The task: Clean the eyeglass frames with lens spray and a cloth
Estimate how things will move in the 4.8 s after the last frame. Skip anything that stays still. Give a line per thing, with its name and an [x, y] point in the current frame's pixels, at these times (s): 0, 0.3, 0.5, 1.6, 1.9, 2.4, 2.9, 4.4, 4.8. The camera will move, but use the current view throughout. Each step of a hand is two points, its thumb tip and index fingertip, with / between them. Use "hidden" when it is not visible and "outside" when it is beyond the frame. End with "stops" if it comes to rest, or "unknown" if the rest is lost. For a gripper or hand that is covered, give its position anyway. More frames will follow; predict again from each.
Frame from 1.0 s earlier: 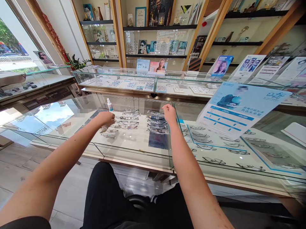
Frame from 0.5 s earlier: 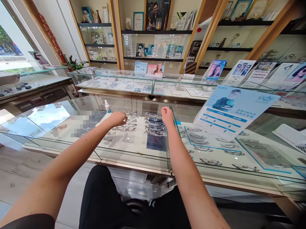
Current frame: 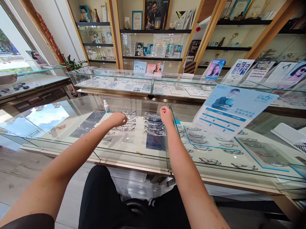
left hand: [124, 123]/[124, 124] [123, 122]/[124, 124] [124, 118]/[124, 120] [146, 111]/[145, 113] [145, 109]/[144, 112] [146, 111]/[145, 113] [144, 109]/[143, 111] [144, 108]/[142, 111] [141, 105]/[139, 108]
right hand: [161, 110]/[160, 112] [160, 111]/[161, 112] [160, 111]/[161, 112] [150, 113]/[151, 112] [148, 111]/[148, 112] [147, 113]/[148, 114] [152, 111]/[152, 113] [154, 109]/[157, 110] [155, 113]/[158, 110]

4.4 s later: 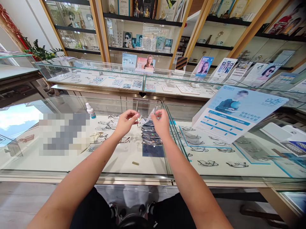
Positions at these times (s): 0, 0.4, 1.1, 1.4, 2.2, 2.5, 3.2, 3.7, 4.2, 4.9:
thin dark-rimmed eyeglasses: [142, 116] [139, 116] [141, 116] [141, 116] [146, 118] [146, 116] [148, 114] [144, 113] [139, 115] [148, 112]
small white spray bottle with blue label: [90, 111] [90, 111] [90, 111] [90, 111] [90, 111] [90, 111] [128, 109] [127, 114] [130, 117] [132, 118]
left hand: [141, 114]/[138, 116] [137, 111]/[134, 113] [144, 118]/[140, 119] [143, 118]/[139, 117] [96, 104]/[84, 109] [97, 106]/[93, 108] [133, 110]/[132, 111] [123, 99]/[130, 115] [133, 108]/[134, 119] [135, 111]/[135, 120]
right hand: [152, 114]/[155, 115] [153, 118]/[155, 113] [140, 122]/[138, 117] [140, 121]/[138, 118] [147, 117]/[144, 114] [147, 117]/[144, 114] [148, 117]/[144, 116] [144, 119]/[141, 119] [141, 122]/[137, 123] [147, 116]/[143, 114]

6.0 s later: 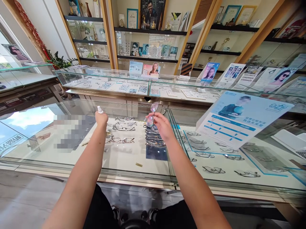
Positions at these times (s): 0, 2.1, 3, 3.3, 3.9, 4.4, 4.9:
beige cleaning cloth: [88, 143] [86, 142] [135, 122] [145, 120] [141, 124] [140, 126] [143, 127]

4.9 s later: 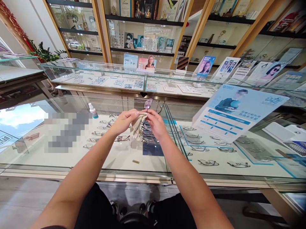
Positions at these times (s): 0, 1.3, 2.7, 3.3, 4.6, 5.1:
beige cleaning cloth: [138, 125] [137, 125] [140, 124] [141, 125] [144, 123] [145, 124]
left hand: [140, 112]/[144, 118] [140, 111]/[140, 112] [146, 120]/[141, 119] [146, 115]/[143, 123] [152, 121]/[148, 126] [152, 123]/[152, 115]

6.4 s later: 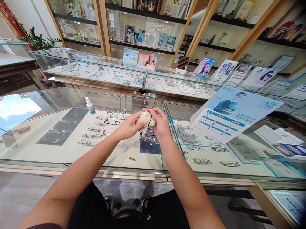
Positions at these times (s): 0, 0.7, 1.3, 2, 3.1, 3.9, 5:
thin dark-rimmed eyeglasses: [149, 110] [147, 111] [143, 114] [143, 116] [143, 118] [141, 119] [143, 115]
beige cleaning cloth: [145, 120] [141, 120] [137, 115] [138, 112] [137, 118] [136, 119] [134, 115]
left hand: [152, 123]/[151, 120] [145, 111]/[147, 115] [136, 102]/[141, 112] [142, 110]/[142, 110] [139, 107]/[140, 114] [144, 112]/[137, 116] [130, 97]/[132, 107]
right hand: [151, 109]/[150, 112] [146, 113]/[146, 115] [144, 115]/[145, 118] [142, 117]/[140, 120] [142, 119]/[141, 123] [139, 122]/[139, 125] [143, 117]/[142, 120]

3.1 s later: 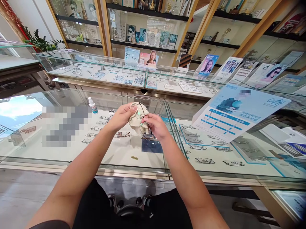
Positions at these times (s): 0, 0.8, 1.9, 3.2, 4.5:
thin dark-rimmed eyeglasses: [144, 117] [143, 118] [144, 114] [149, 116] [143, 105]
beige cleaning cloth: [138, 117] [138, 119] [135, 114] [131, 112] [122, 109]
left hand: [140, 107]/[141, 113] [145, 111]/[139, 115] [132, 97]/[133, 107] [147, 121]/[143, 99] [140, 107]/[125, 96]
right hand: [143, 118]/[142, 122] [140, 121]/[140, 124] [144, 116]/[144, 120] [149, 116]/[150, 120] [152, 113]/[160, 101]

